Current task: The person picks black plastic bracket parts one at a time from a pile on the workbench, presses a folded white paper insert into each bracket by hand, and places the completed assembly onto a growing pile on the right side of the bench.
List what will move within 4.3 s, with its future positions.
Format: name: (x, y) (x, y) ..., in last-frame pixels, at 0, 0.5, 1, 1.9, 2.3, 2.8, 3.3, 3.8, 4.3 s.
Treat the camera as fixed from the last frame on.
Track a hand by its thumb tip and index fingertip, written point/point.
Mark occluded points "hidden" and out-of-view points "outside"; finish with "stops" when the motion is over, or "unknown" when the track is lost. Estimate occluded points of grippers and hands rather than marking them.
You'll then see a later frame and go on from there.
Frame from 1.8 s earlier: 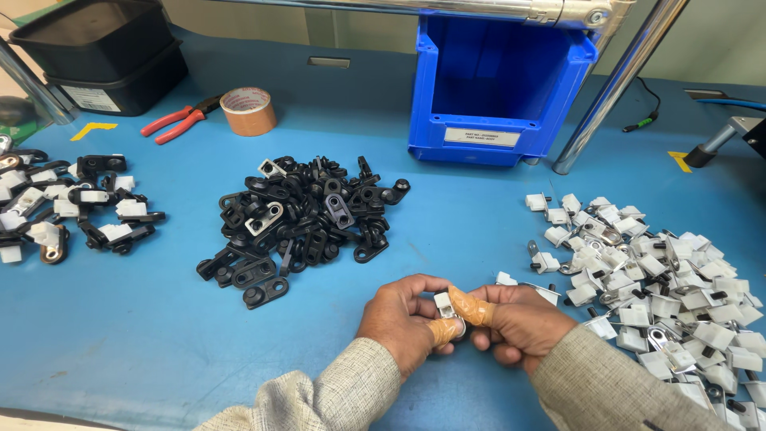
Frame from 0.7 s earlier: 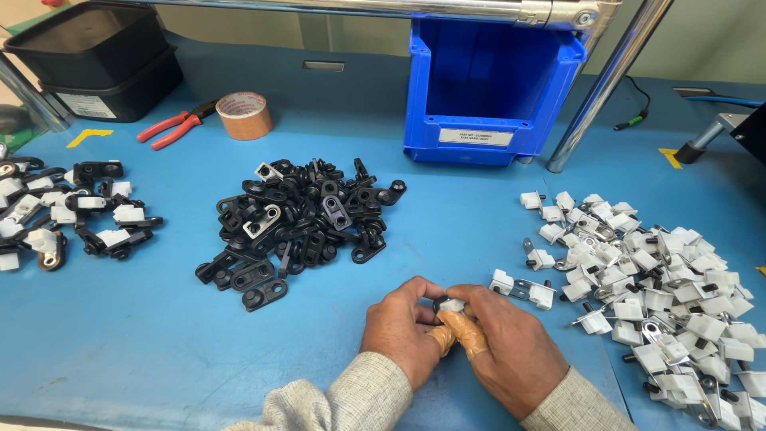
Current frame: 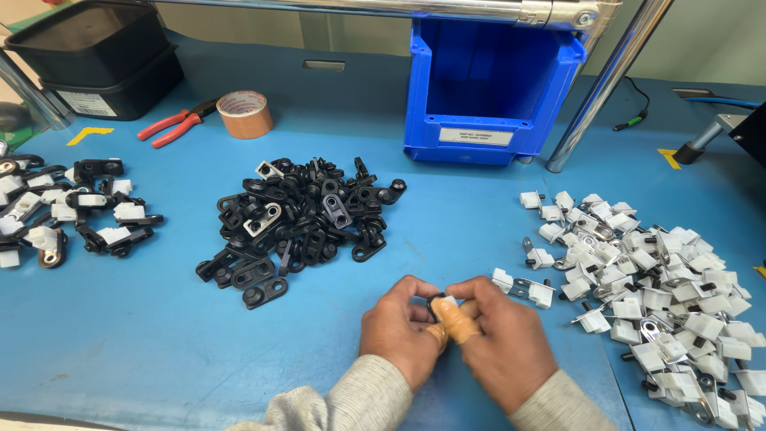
black bracket with white insert assembly: (442, 306) (447, 322) (444, 316) (445, 316) (453, 326) (455, 319) (467, 308) (459, 287) (454, 284)
left hand: (448, 327)/(436, 303) (459, 332)/(453, 301) (450, 335)/(441, 304) (455, 324)/(437, 304) (458, 324)/(449, 310) (461, 330)/(448, 317) (466, 314)/(458, 314) (465, 295)/(464, 307) (458, 295)/(453, 302)
right hand: (453, 311)/(455, 294) (460, 311)/(462, 322) (467, 340)/(463, 312) (464, 311)/(456, 321) (470, 305)/(466, 294) (478, 304)/(468, 305) (501, 285)/(479, 299) (474, 294)/(468, 303) (490, 297)/(472, 293)

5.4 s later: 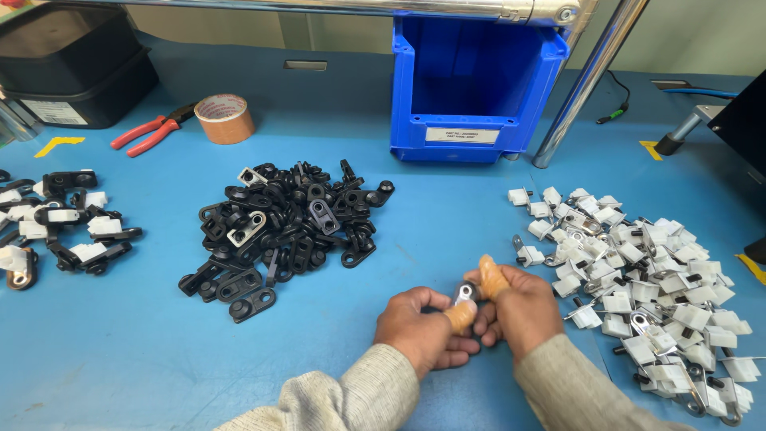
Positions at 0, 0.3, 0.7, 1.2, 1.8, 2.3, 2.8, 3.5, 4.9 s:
black bracket with white insert assembly: (463, 298) (465, 297) (469, 301) (465, 304) (248, 256) (139, 201) stops
black plastic bracket: (197, 279) (197, 279) (197, 279) (197, 279) (205, 279) (210, 280) (182, 285) (387, 328) (453, 320)
white insert with metal tab: (493, 275) (493, 275) (493, 275) (493, 275) (490, 265) (493, 271) (485, 284) (455, 295) (454, 306)
left hand: (468, 303)/(457, 310) (463, 298)/(460, 306) (467, 309)/(465, 310) (460, 324)/(452, 300) (244, 276)/(228, 247) (206, 270)/(190, 255) (191, 305)/(177, 290) (382, 321)/(379, 306) (434, 294)/(436, 306)
right hand: (487, 287)/(468, 278) (482, 341)/(478, 306) (484, 311)/(474, 283) (486, 321)/(479, 294) (482, 275)/(488, 253) (481, 287)/(501, 265) (497, 302)/(480, 264) (447, 308)/(459, 280) (456, 315)/(454, 290)

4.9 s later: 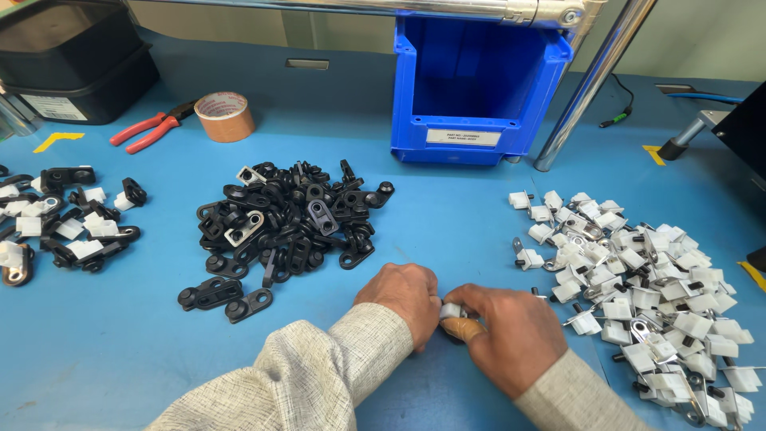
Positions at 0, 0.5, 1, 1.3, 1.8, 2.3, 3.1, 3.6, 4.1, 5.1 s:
black plastic bracket: (449, 327) (443, 315) (445, 322) (446, 312) (440, 314) (429, 312) (432, 318) (433, 317) (426, 318) (441, 306)
white insert with metal tab: (451, 311) (451, 299) (450, 298) (454, 292) (450, 297) (436, 303) (429, 312) (433, 311) (427, 313) (443, 295)
left hand: (431, 299)/(432, 311) (432, 339)/(430, 332) (423, 311)/(429, 312) (436, 307)/(437, 315) (442, 320)/(437, 298) (443, 328)/(430, 293) (435, 329)/(432, 301) (437, 335)/(435, 299) (438, 330)/(428, 300) (435, 307)/(439, 309)
right hand: (453, 321)/(451, 295) (457, 312)/(450, 283) (455, 309)/(447, 284) (461, 307)/(452, 276) (455, 309)/(449, 282) (460, 312)/(442, 291) (459, 314)/(454, 298) (456, 328)/(447, 324) (452, 335)/(447, 328) (466, 295)/(453, 308)

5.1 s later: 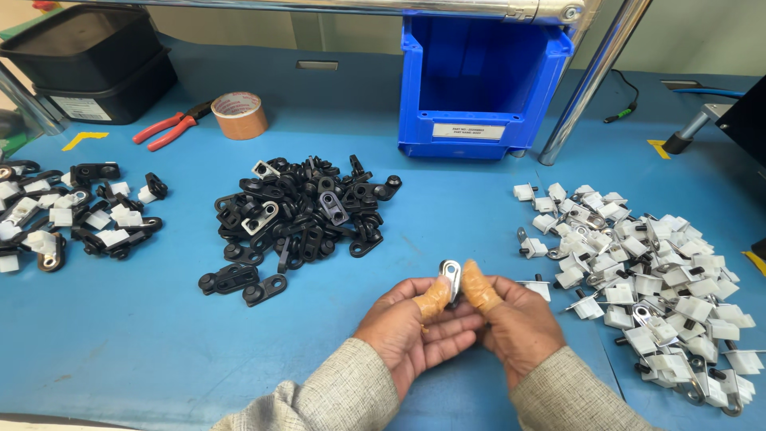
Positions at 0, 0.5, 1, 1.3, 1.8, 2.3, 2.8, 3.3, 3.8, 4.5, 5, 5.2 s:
black plastic bracket: (450, 283) (445, 282) (445, 296) (447, 300) (456, 301) (455, 302) (452, 296) (461, 303) (412, 307) (87, 176) (135, 178) (135, 178)
white insert with metal tab: (451, 277) (445, 279) (446, 294) (448, 300) (457, 301) (456, 301) (453, 296) (464, 302) (403, 299) (78, 181) (121, 174) (121, 174)
black plastic bracket: (225, 278) (225, 278) (225, 278) (225, 278) (225, 278) (225, 278) (225, 278) (225, 278) (225, 278) (225, 278) (222, 281) (210, 273)
white insert with metal tab: (537, 290) (537, 290) (537, 290) (537, 290) (537, 290) (537, 290) (537, 290) hidden hidden (496, 255) (495, 289) (495, 287)
left hand: (444, 285)/(448, 289) (447, 288)/(445, 293) (448, 304)/(440, 308) (453, 309)/(445, 310) (461, 311)/(446, 312) (461, 309)/(448, 313) (450, 298)/(445, 307) (458, 305)/(454, 310) (411, 315)/(409, 299) (96, 214)/(57, 160) (214, 301)/(211, 268) (198, 291)/(196, 265)
right hand: (474, 277)/(461, 290) (471, 276)/(455, 288) (468, 291)/(459, 290) (462, 280)/(457, 292) (467, 265)/(459, 287) (466, 277)/(456, 287) (477, 329)/(465, 291) (472, 309)/(461, 289) (468, 292)/(465, 281) (489, 270)/(489, 250) (495, 288)/(498, 263) (496, 291)/(498, 272)

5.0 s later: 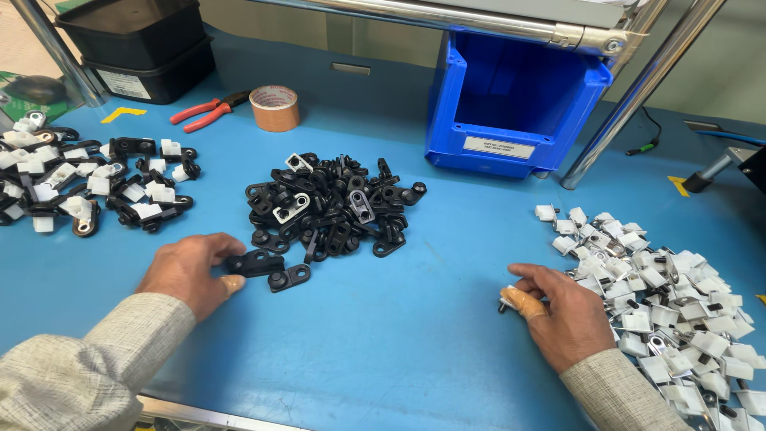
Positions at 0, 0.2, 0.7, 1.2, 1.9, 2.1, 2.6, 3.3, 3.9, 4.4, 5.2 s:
black plastic bracket: (250, 262) (241, 253) (385, 304) (420, 331) (472, 328) (470, 325) (463, 321) (454, 310) (457, 303) (463, 313) (455, 314)
white insert with metal tab: (510, 298) (510, 297) (506, 308) (503, 301) (484, 307) (479, 308) (470, 315) (459, 307) (462, 290) (463, 288) (457, 293)
left hand: (240, 281)/(239, 249) (226, 269)/(226, 244) (379, 303)/(378, 279) (407, 325)/(411, 311) (458, 313)/(437, 303) (459, 318)/(438, 313) (443, 325)/(437, 341) (444, 298)/(443, 306) (459, 319)/(442, 325) (438, 298)/(445, 306) (440, 306)/(438, 320)
right hand: (510, 298)/(514, 274) (510, 301)/(513, 283) (500, 322)/(503, 289) (508, 317)/(508, 286) (480, 324)/(491, 294) (483, 330)/(488, 292) (483, 338)/(477, 303) (462, 314)/(455, 289) (469, 305)/(456, 280) (468, 300)/(455, 277) (463, 302)/(446, 277)

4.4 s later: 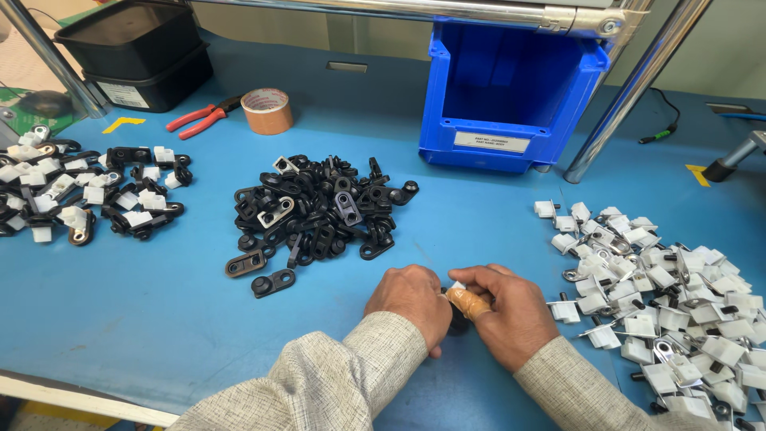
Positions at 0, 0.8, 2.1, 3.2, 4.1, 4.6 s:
black plastic bracket: (455, 315) (447, 317) (441, 316) (432, 312) (429, 310) (435, 314)
white insert with metal tab: (456, 289) (450, 294) (444, 294) (432, 301) (428, 308) (433, 311)
left hand: (430, 299)/(439, 307) (433, 307)/(431, 323) (426, 304)/(429, 313) (441, 323)/(431, 288) (440, 328)/(434, 295) (444, 326)/(435, 299)
right hand: (464, 301)/(451, 276) (460, 303)/(442, 277) (448, 301)/(446, 277) (457, 311)/(442, 287) (468, 340)/(444, 306) (466, 322)/(452, 314)

